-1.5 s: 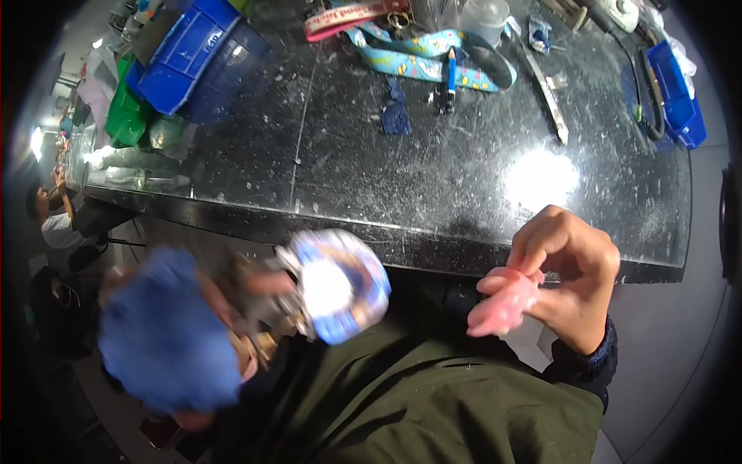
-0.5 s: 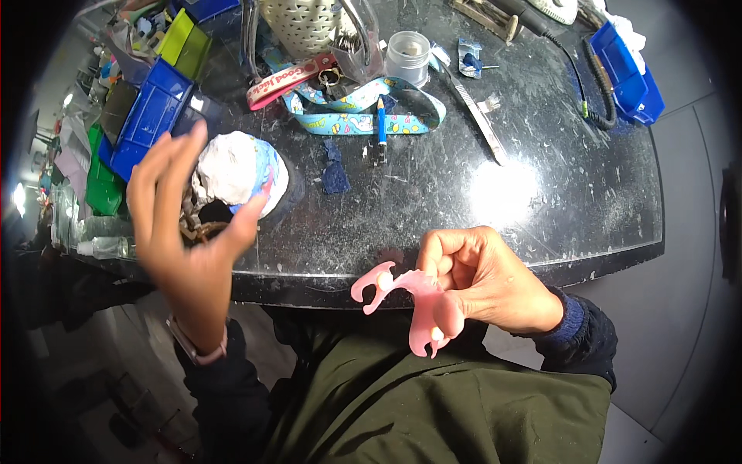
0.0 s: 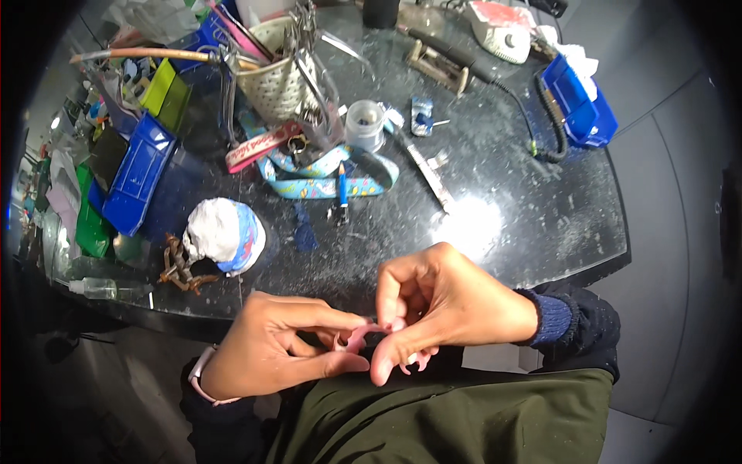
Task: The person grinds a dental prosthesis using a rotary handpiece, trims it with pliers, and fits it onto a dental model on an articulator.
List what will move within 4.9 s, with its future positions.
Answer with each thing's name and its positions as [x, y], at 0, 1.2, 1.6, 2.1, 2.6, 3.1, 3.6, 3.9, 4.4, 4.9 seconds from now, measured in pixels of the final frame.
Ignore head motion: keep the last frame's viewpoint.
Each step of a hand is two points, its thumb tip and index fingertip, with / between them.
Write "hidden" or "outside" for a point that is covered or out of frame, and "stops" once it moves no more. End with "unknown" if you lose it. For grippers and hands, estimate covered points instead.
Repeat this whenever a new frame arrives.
pink partial denture: [369, 336] [377, 242] [407, 259] [416, 276] [427, 275] [423, 286] [432, 282] [443, 272] [427, 282] [363, 311]
rotary handpiece: [452, 57] [451, 194] [448, 211] [456, 219] [451, 213] [462, 203] [458, 202] [464, 194] [467, 192] [454, 210]
left hand: [349, 354]/[359, 316] [351, 283]/[316, 259] [315, 272]/[348, 256] [375, 298]/[341, 260] [394, 295]/[348, 260] [381, 311]/[349, 264] [365, 295]/[350, 261] [375, 303]/[346, 257] [383, 296]/[352, 258] [357, 278]/[339, 256]
right hand: [376, 362]/[405, 331] [435, 292]/[435, 207] [418, 303]/[422, 213] [413, 309]/[421, 213] [403, 265]/[425, 207] [402, 246]/[426, 204] [405, 243]/[427, 200] [424, 225]/[433, 189] [422, 229]/[430, 195] [396, 280]/[422, 207]

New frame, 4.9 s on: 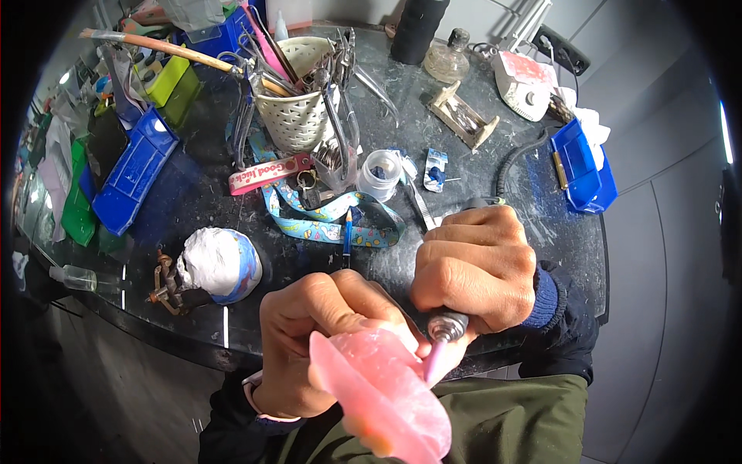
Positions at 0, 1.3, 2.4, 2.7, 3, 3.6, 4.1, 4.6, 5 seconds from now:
pink partial denture: [380, 392] [446, 377] [414, 406] [425, 396] [445, 377] [369, 382] [337, 380] [354, 372] [362, 364]
rotary handpiece: [460, 290] [480, 273] [471, 280] [472, 277] [485, 269] [475, 281] [460, 284] [466, 270] [468, 268]
left hand: [378, 364]/[360, 339] [384, 378]/[364, 351] [388, 371]/[368, 353] [386, 378]/[368, 355] [402, 374]/[380, 348] [379, 387]/[348, 325] [372, 370]/[348, 312] [391, 386]/[350, 331] [378, 388]/[343, 321]
right hand: [405, 359]/[436, 292] [448, 302]/[454, 275] [445, 309]/[453, 278] [438, 308]/[457, 273] [458, 303]/[467, 275] [416, 343]/[457, 285] [395, 357]/[443, 287] [411, 323]/[452, 280] [408, 325]/[451, 275]

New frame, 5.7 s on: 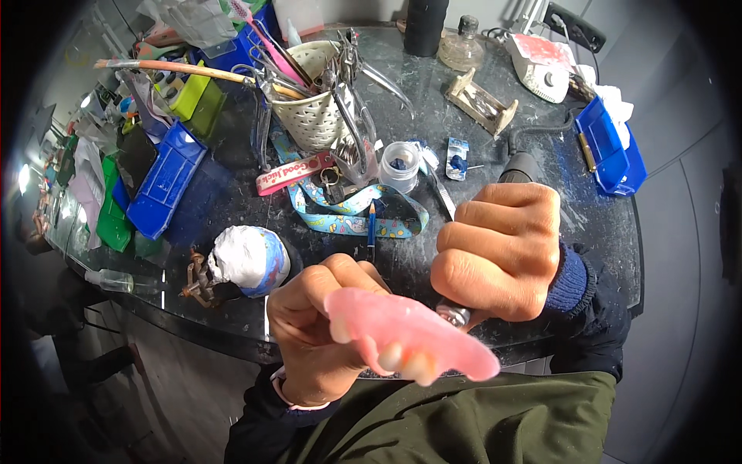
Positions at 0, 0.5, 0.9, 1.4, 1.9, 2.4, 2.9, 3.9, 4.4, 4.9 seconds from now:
pink partial denture: [408, 332] [432, 354] [440, 360] [450, 301] [450, 310] [438, 300] [434, 303] [376, 347] [335, 358] [331, 380]
rotary handpiece: [485, 253] [485, 257] [487, 256] [533, 265] [475, 283] [483, 284] [481, 282] [482, 290] [513, 320] [465, 284]
left hand: [375, 362]/[354, 296] [398, 366]/[358, 333] [403, 374]/[361, 340] [352, 354]/[368, 301] [347, 347]/[391, 293] [341, 340]/[367, 289] [339, 347]/[363, 288] [346, 337]/[333, 283] [374, 339]/[330, 294] [381, 348]/[365, 315]
right hand: [432, 308]/[464, 264] [438, 306]/[467, 264] [455, 301]/[471, 272] [456, 306]/[496, 265] [412, 352]/[462, 280] [433, 302]/[469, 283] [406, 321]/[460, 276] [397, 328]/[444, 279] [417, 333]/[413, 294] [406, 370]/[438, 279]

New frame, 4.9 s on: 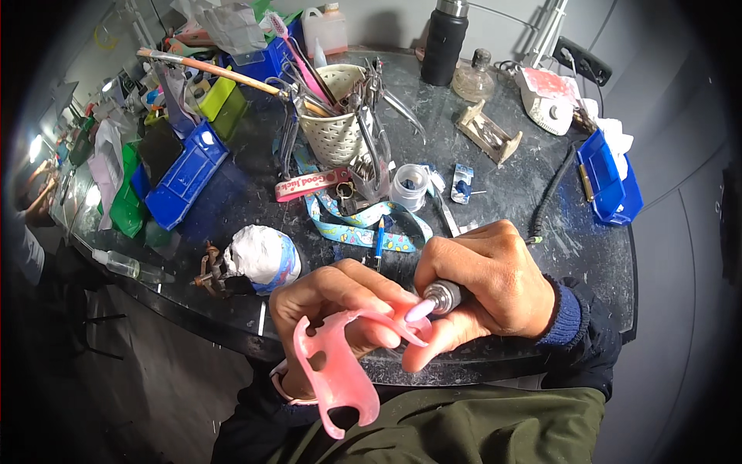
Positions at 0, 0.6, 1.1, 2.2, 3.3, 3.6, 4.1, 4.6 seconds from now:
pink partial denture: [340, 361] [357, 344] [404, 323] [453, 306] [399, 377] [417, 393] stops
rotary handpiece: [461, 288] [478, 280] [476, 275] [493, 257] [499, 298] [498, 293] [496, 280] [502, 280]
left hand: [387, 334]/[374, 305] [388, 333]/[382, 311] [396, 342]/[381, 325] [408, 343]/[403, 314] [408, 330]/[413, 293] [429, 346]/[435, 304] [441, 348]/[442, 305] [451, 357]/[446, 311]
right hand: [405, 362]/[438, 283] [415, 350]/[468, 281] [423, 340]/[464, 272] [436, 315]/[477, 256] [424, 338]/[473, 292] [443, 318]/[473, 282] [458, 309]/[470, 283] [462, 305]/[477, 284]

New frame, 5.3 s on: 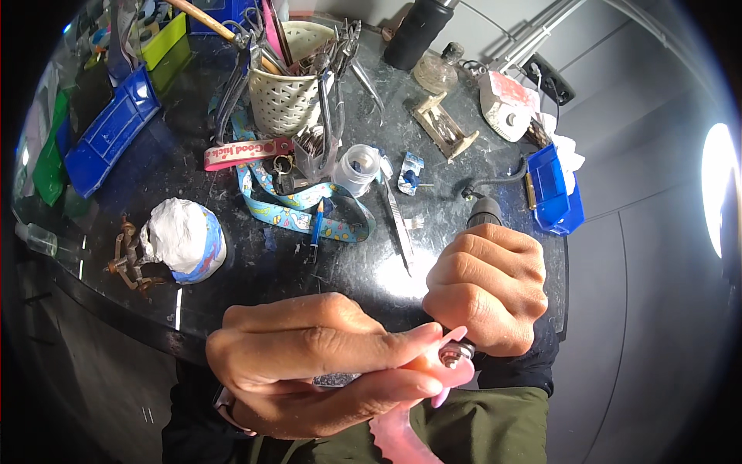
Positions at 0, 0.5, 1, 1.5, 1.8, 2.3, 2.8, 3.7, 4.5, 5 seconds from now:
pink partial denture: [398, 420] [395, 421] [394, 419] [393, 412] [374, 406] [366, 393] [388, 404] [355, 384] [349, 360] [401, 360]
rotary handpiece: [470, 290] [470, 292] [476, 295] [478, 300] [467, 296] [462, 292] [463, 296] [447, 304] [456, 322] [482, 318]
left hand: [421, 377]/[428, 331] [420, 383]/[430, 334] [423, 380]/[431, 334] [421, 373]/[422, 330] [406, 363]/[408, 321] [366, 343]/[379, 301] [384, 345]/[374, 307] [366, 336]/[399, 302] [354, 319]/[380, 277] [385, 367]/[356, 237]
right hand: [428, 316]/[441, 289] [424, 312]/[442, 298] [426, 309]/[443, 286] [445, 320]/[443, 280] [426, 310]/[436, 285] [414, 308]/[446, 276] [427, 303]/[458, 271] [374, 352]/[443, 281] [387, 341]/[431, 296] [387, 336]/[411, 317]

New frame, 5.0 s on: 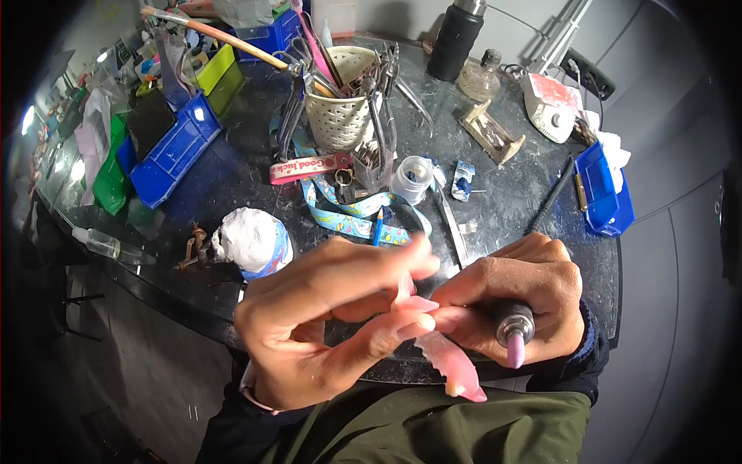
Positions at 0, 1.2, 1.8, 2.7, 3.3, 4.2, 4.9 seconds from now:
pink partial denture: [438, 348] [451, 410] [449, 412] [455, 414] [463, 426] [456, 418] [435, 402]
rotary handpiece: [517, 313] [496, 309] [501, 295] [500, 303] [517, 292] [507, 301] [505, 312]
left hand: [422, 351]/[400, 238] [428, 403]/[445, 332] [432, 406]/[452, 338] [437, 408]/[457, 342] [437, 408]/[451, 344] [429, 410]/[452, 350] [403, 381]/[398, 356]
right hand: [429, 328]/[452, 312] [443, 386]/[484, 294] [455, 374]/[486, 305] [463, 333]/[488, 301] [475, 327]/[502, 297] [470, 334]/[485, 310] [450, 379]/[476, 313]

